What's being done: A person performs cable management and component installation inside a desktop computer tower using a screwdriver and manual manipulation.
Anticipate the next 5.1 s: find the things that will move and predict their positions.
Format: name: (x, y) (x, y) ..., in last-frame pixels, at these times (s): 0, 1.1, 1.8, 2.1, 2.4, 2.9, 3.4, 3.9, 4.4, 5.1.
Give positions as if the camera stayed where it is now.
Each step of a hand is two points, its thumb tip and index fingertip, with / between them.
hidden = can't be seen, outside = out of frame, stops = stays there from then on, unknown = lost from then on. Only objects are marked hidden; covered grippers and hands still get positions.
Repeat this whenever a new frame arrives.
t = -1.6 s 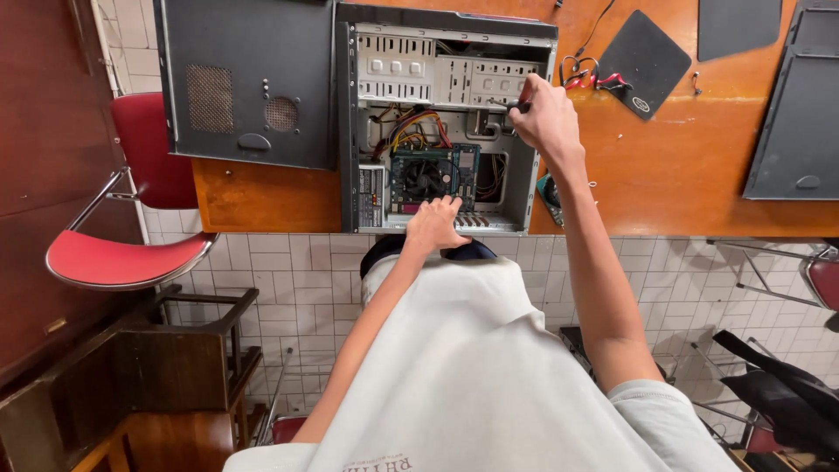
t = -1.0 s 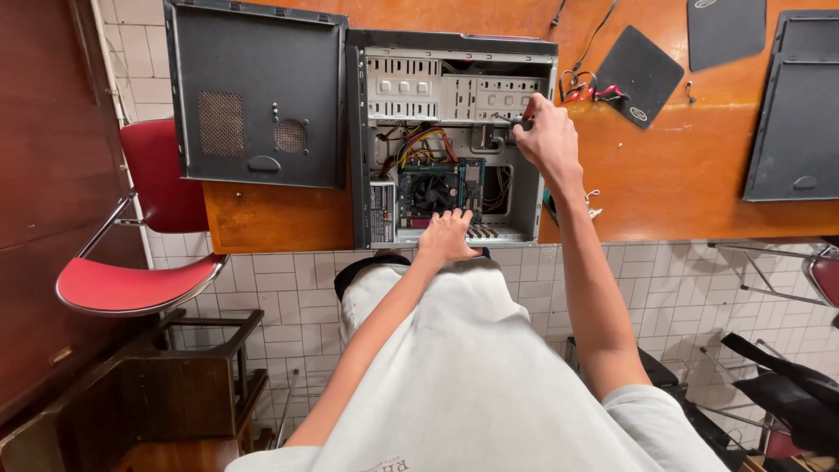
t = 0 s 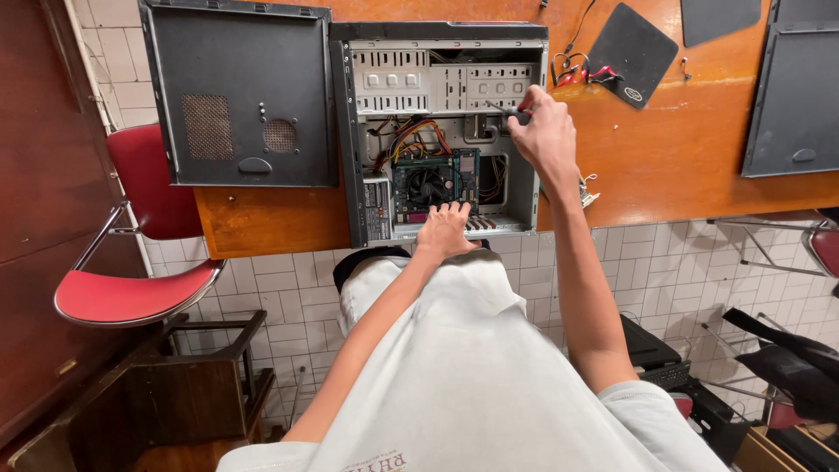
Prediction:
red and black screwdriver: (519, 115) (516, 117) (516, 115) (517, 117) (518, 117) (516, 119) (513, 102) (510, 105) (508, 108) (527, 207)
left hand: (483, 249)/(464, 215) (484, 248)/(464, 212) (485, 248)/(463, 212) (486, 249)/(463, 212) (486, 250)/(463, 213) (485, 250)/(463, 213) (486, 247)/(466, 210) (485, 248)/(465, 213) (476, 263)/(473, 236) (469, 376)/(468, 332)
right hand: (511, 121)/(520, 113) (511, 122)/(521, 115) (513, 120)/(523, 113) (514, 120)/(523, 114) (513, 120)/(524, 115) (512, 122)/(522, 117) (518, 109)/(520, 100) (522, 101)/(524, 87) (510, 113)/(520, 110) (530, 200)/(515, 199)

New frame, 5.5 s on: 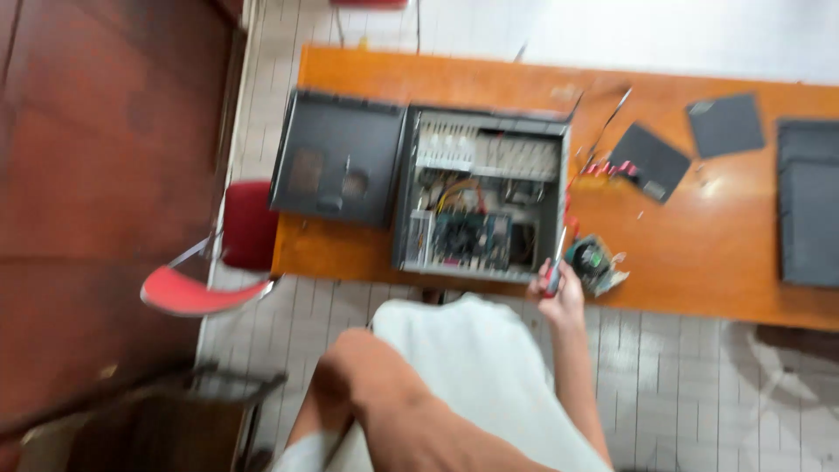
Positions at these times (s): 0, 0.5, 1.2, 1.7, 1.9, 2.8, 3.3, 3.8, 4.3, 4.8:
red and black screwdriver: (554, 269) (527, 273) (523, 282) (533, 288) (534, 288) (515, 293) (529, 298) (521, 292) (515, 291) (520, 282)
left hand: (505, 363)/(519, 309) (457, 294)/(464, 285) (471, 277)/(460, 260) (473, 279)/(462, 269) (474, 278)/(463, 270) (463, 278)/(470, 269) (462, 287)/(468, 273) (461, 284)/(463, 269) (466, 281)/(463, 266) (471, 271)/(468, 257)
right hand: (559, 259)/(546, 259) (526, 263)/(517, 269) (516, 290)/(517, 288) (525, 291)/(523, 301) (522, 289)/(526, 296) (504, 284)/(509, 289) (519, 288)/(526, 290) (517, 283)/(517, 293) (509, 281)/(512, 285) (513, 277)/(517, 278)

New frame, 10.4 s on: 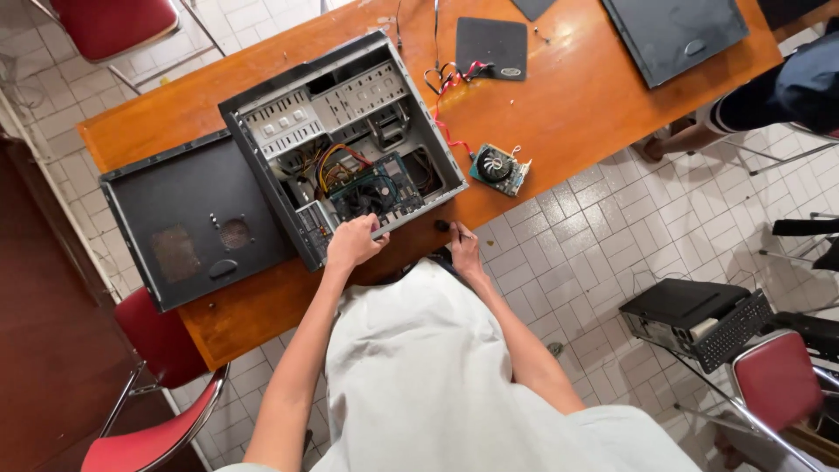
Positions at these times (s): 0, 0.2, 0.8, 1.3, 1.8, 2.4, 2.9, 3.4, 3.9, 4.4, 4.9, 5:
red and black screwdriver: (446, 227) (449, 225) (454, 211) (484, 222) (467, 173) (457, 164) stops
black SATA data cable: (437, 16) (437, 16) (437, 16) (437, 16) (437, 16) (437, 16) outside outside outside (473, 70) (503, 149) (502, 147)
left hand: (389, 240)/(375, 233) (387, 238)/(373, 228) (559, 226)/(592, 181) (443, 265)/(436, 239) (379, 288)/(374, 285) (374, 339)/(376, 329) (367, 340)/(379, 347) (360, 328)/(371, 323) (387, 181)/(364, 170) (414, 174)/(409, 166) (386, 172)/(400, 173) (383, 171)/(393, 173)
right hand: (452, 224)/(446, 237) (458, 218)/(451, 232) (483, 207)/(477, 224) (489, 206)/(483, 225) (452, 169)/(457, 167) (443, 75)/(437, 76) (433, 66)/(440, 70) (457, 22)/(451, 33) (494, 85)/(487, 109) (532, 134)/(530, 164) (534, 114)/(544, 124) (540, 114)/(552, 120)

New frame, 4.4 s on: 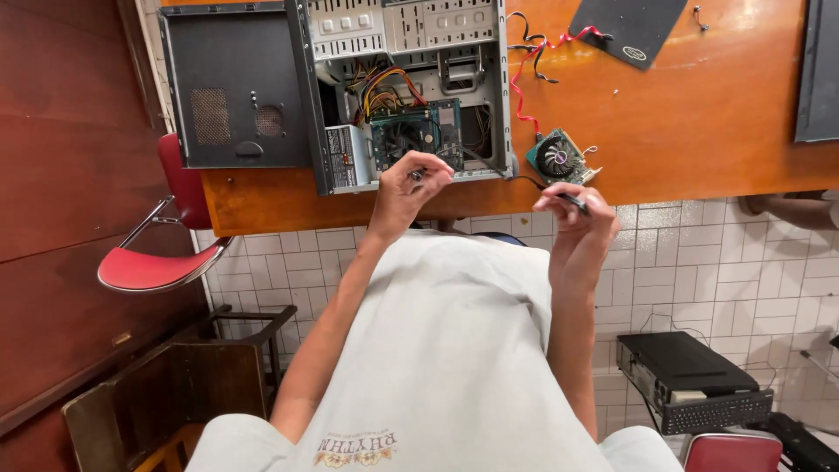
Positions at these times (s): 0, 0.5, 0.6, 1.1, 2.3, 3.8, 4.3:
black SATA data cable: (509, 177) (511, 255) (518, 239) (514, 198) (465, 268) (427, 184) (427, 176)
left hand: (447, 177)/(446, 166) (424, 153)/(440, 158) (426, 145)/(437, 149) (454, 110)/(460, 116) (447, 176)/(457, 182) (439, 115)/(434, 125) (442, 122)/(437, 128)
right hand: (594, 196)/(575, 226) (606, 179)/(612, 195) (613, 184)/(623, 196) (555, 233)/(558, 242) (498, 179)/(489, 183) (470, 216)/(453, 211) (478, 199)/(461, 198)

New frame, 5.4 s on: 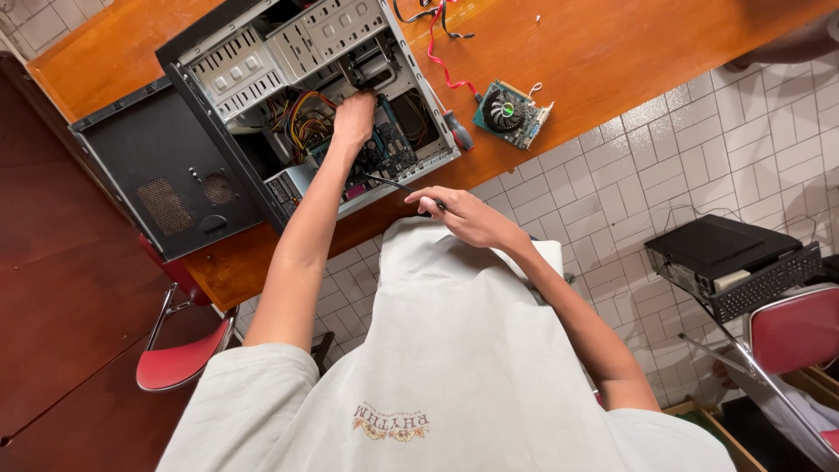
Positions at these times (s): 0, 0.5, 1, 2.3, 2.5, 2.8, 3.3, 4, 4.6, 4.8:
black SATA data cable: (381, 180) (376, 180) (381, 182) (406, 156) (409, 162) (411, 181) (387, 184) (389, 162) stops
left hand: (366, 105)/(369, 107) (367, 109)/(366, 111) (374, 105)/(379, 110) (397, 226)/(383, 189) (393, 223)/(384, 189) (351, 206)/(344, 186) (387, 212)/(373, 197) (384, 209)/(367, 193) (374, 215)/(361, 196) (375, 214)/(361, 196)
right hand: (423, 200)/(406, 202) (426, 192)/(409, 192) (431, 188)/(416, 195) (443, 119)/(425, 138) (445, 122)/(421, 133) (436, 136)/(406, 143) (402, 159)/(396, 161) (415, 103)/(417, 95) (404, 84)/(410, 86) (401, 90)/(404, 93)

